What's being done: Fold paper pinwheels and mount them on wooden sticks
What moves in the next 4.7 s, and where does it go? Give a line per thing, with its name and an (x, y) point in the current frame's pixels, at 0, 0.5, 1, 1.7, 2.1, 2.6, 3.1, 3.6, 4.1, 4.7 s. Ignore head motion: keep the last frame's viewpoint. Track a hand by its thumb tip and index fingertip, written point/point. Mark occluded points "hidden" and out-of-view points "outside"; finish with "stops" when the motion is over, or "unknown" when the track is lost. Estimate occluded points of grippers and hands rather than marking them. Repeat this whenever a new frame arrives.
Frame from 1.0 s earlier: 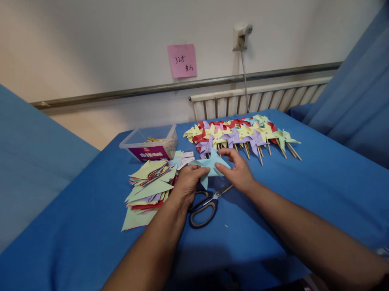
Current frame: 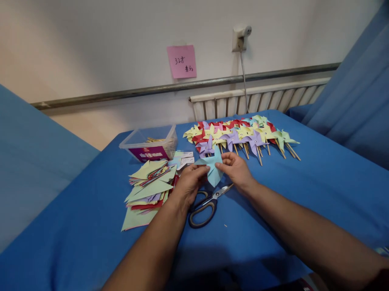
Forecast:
light blue paper pinwheel: (213, 166) (211, 168) (203, 165) (208, 164) (209, 164) (210, 165) (210, 166) (214, 169) (212, 172) (235, 200)
left hand: (212, 168)/(209, 167) (213, 170)/(210, 172) (202, 164)/(201, 159) (210, 167)/(207, 168) (212, 168)/(209, 170) (213, 169)/(210, 172) (213, 169)/(209, 173) (217, 173)/(211, 174) (215, 175)/(210, 178) (233, 200)/(229, 198)
right hand: (215, 164)/(220, 159) (212, 166)/(217, 160) (213, 178)/(206, 170) (215, 168)/(217, 171) (216, 167)/(218, 171) (215, 168)/(217, 173) (215, 168)/(218, 169) (211, 169)/(216, 161) (210, 171)/(215, 165) (222, 158)/(223, 159)

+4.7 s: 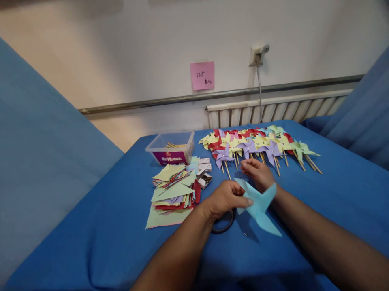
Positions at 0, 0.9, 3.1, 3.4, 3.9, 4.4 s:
light blue paper pinwheel: (260, 205) (226, 169) (217, 162) (215, 161) (214, 160) (213, 158)
left hand: (257, 205)/(252, 203) (226, 172)/(225, 169) (218, 163)/(215, 162) (216, 162)/(212, 161) stops
right hand: (242, 164)/(242, 164) (222, 181)/(218, 180) (219, 176)/(216, 177) (220, 179)/(217, 178) (217, 177)/(213, 175) (214, 177)/(210, 176)

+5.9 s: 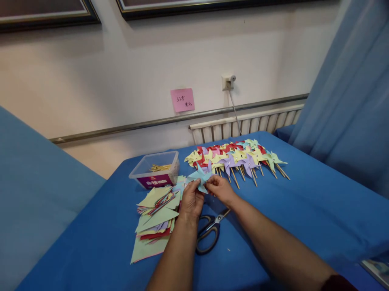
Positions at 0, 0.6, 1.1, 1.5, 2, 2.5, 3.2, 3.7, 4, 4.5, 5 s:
left hand: (201, 179)/(199, 179) (199, 179)/(198, 177) (199, 179)/(197, 176) (199, 179)/(196, 177) (198, 179)/(196, 177) (200, 179)/(197, 177) (206, 179)/(204, 178) (203, 179)/(201, 181) (207, 180)/(204, 182) (210, 180)/(206, 180) (209, 181)/(207, 182)
right hand: (204, 185)/(208, 186) (206, 183)/(208, 185) (205, 182)/(208, 184) (205, 182)/(209, 186) (204, 183)/(207, 186) (206, 182)/(208, 186) (208, 183)/(210, 187) (215, 177)/(213, 177) (210, 181)/(209, 182) stops

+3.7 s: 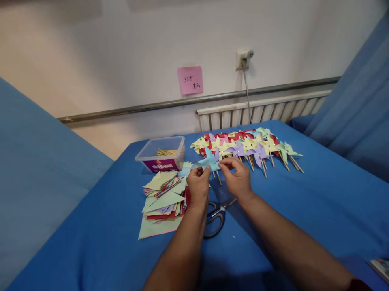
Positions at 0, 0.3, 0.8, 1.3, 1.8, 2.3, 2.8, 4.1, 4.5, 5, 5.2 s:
light blue paper pinwheel: (210, 162) (212, 162) (213, 162) (214, 162) (215, 162) (215, 162) (216, 163) (216, 161) (219, 160) (211, 159) (208, 161)
left hand: (209, 166)/(207, 167) (213, 167)/(210, 168) (216, 167)/(212, 167) (215, 168)/(213, 168) (215, 168)/(213, 170) (217, 169)/(215, 169) (216, 168)/(213, 169) (217, 168)/(213, 169) (215, 167)/(210, 163) (216, 168)/(215, 163) (209, 165)/(208, 167)
right hand: (222, 164)/(220, 164) (217, 167)/(215, 169) (219, 167)/(217, 168) (218, 167)/(217, 169) (219, 167)/(217, 170) (218, 166)/(219, 168) (216, 168)/(218, 160) (217, 166)/(218, 167) (224, 163)/(223, 164) (216, 171)/(213, 164) (212, 180)/(207, 165)

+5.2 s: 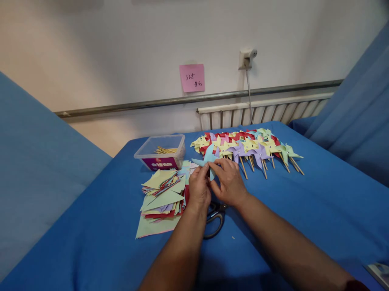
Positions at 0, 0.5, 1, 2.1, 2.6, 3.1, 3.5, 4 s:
light blue paper pinwheel: (208, 160) (212, 165) (214, 165) hidden hidden (213, 170) (214, 164) (213, 165)
wooden stick: hidden hidden hidden hidden hidden (214, 146) (226, 168) (221, 176)
left hand: (210, 165)/(209, 166) (213, 164)/(212, 167) (219, 169)/(216, 166) unknown
right hand: (213, 179)/(208, 164) (219, 166)/(219, 165) (218, 167)/(219, 167) unknown

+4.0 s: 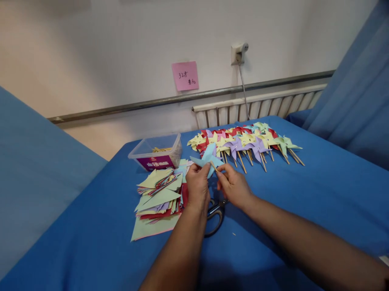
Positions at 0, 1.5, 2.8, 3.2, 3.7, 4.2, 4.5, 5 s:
right hand: (218, 174)/(216, 176) (220, 173)/(215, 163) (219, 170)/(214, 162) (219, 171)/(214, 162) stops

